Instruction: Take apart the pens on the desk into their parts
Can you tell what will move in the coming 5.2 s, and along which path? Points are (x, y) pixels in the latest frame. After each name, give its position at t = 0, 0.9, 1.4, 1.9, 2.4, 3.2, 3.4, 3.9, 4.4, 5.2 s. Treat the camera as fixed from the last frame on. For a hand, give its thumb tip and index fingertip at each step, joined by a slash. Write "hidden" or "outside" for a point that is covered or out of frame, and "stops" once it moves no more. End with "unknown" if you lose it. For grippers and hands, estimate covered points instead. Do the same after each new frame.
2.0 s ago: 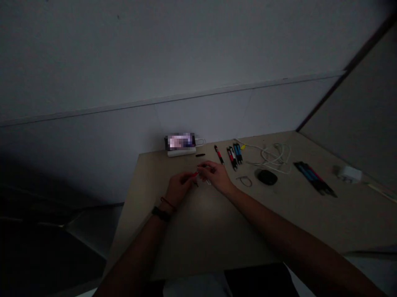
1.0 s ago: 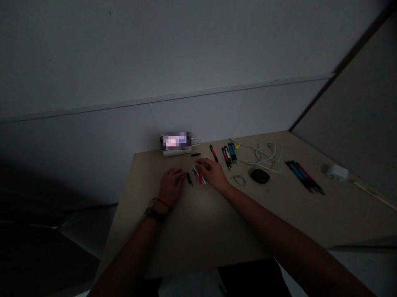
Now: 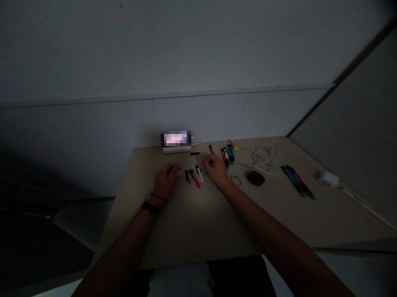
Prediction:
red pen with black trim: (212, 150) (207, 157) (194, 154) (188, 164) (182, 175) (187, 171) (189, 171) (186, 175) stops
left hand: (177, 167)/(178, 167) (160, 161)/(175, 171) (179, 171)/(178, 169) (178, 168)/(174, 160) (186, 173)/(186, 171) (184, 172)/(184, 174) (184, 173)/(184, 178) (188, 177)/(185, 172) (189, 178)/(190, 177) (190, 178)/(187, 180)
right hand: (203, 159)/(202, 161) (215, 160)/(218, 163) (206, 157)/(207, 158) (203, 158)/(204, 164) (199, 160)/(201, 174) (201, 158)/(206, 171) (202, 157)/(206, 170) (198, 160)/(202, 175) (193, 164)/(200, 177) (192, 166)/(199, 177)

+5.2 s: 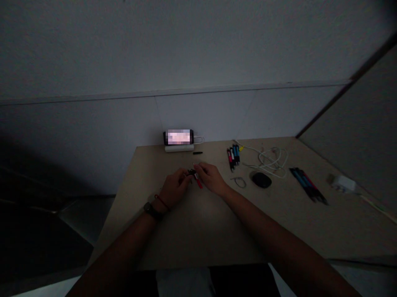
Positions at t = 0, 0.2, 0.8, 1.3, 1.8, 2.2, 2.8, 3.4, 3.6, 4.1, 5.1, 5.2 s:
right hand: (194, 165)/(201, 177) (194, 166)/(201, 177) (194, 165)/(202, 177) (194, 166)/(200, 175) (198, 162)/(198, 166) (197, 168)/(197, 169) (197, 166)/(200, 175) (197, 165)/(205, 177) (197, 164)/(204, 178) (195, 166)/(203, 180) (195, 168)/(205, 182) (194, 170)/(206, 183)

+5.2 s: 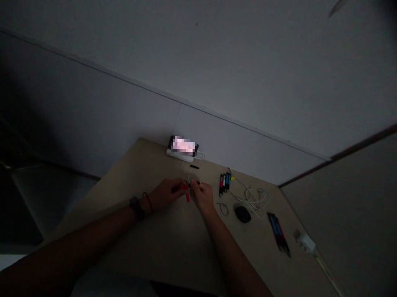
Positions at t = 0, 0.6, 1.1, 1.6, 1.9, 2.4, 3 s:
left hand: (187, 192)/(186, 193) (190, 191)/(184, 200) (189, 190)/(184, 184) (184, 182)/(182, 193) (188, 193)/(183, 190) (187, 189)/(187, 190) (186, 188)/(184, 193)
right hand: (191, 181)/(195, 197) (192, 180)/(192, 197) (198, 177)/(196, 192) unknown

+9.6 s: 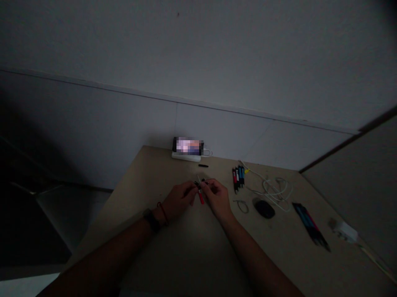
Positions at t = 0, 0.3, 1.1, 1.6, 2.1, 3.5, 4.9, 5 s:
left hand: (197, 190)/(196, 197) (197, 190)/(197, 195) (196, 191)/(194, 198) (194, 186)/(192, 193) (196, 189)/(193, 195) (199, 192)/(198, 195) (191, 177)/(191, 177) (190, 175)/(191, 176)
right hand: (200, 183)/(202, 187) (203, 183)/(203, 177) (215, 176)/(218, 177) (205, 182)/(206, 182) (202, 184)/(201, 188) (202, 183)/(202, 187) stops

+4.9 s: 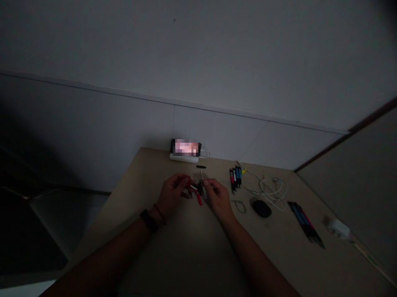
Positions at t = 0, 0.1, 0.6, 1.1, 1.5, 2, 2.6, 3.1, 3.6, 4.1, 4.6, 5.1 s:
red pen barrel: (199, 199) (199, 199) (199, 199) (199, 199) (199, 199) (199, 199) (202, 202) (198, 202) (191, 202) stops
red pen with black trim: (190, 186) (191, 185) (194, 188) (198, 189) (202, 187) (203, 194) (201, 190) (201, 191) (201, 196) stops
black pen grip section: hidden hidden (208, 180) (210, 178) (211, 178) (213, 187) (208, 189) (208, 189) (208, 189) hidden hidden hidden
left hand: (189, 179)/(189, 179) (188, 177)/(189, 178) (199, 192)/(201, 193) (199, 196)/(201, 198) (196, 191)/(199, 194) (185, 179)/(185, 180) stops
right hand: (204, 183)/(201, 187) (203, 184)/(199, 185) (207, 182)/(206, 179) (212, 180)/(212, 177) (216, 177)/(216, 179) (202, 183)/(203, 186) (198, 186)/(199, 188) (199, 184)/(199, 189) (201, 184)/(199, 188) (215, 179)/(214, 177) (213, 185)/(223, 180) (220, 182)/(226, 180)

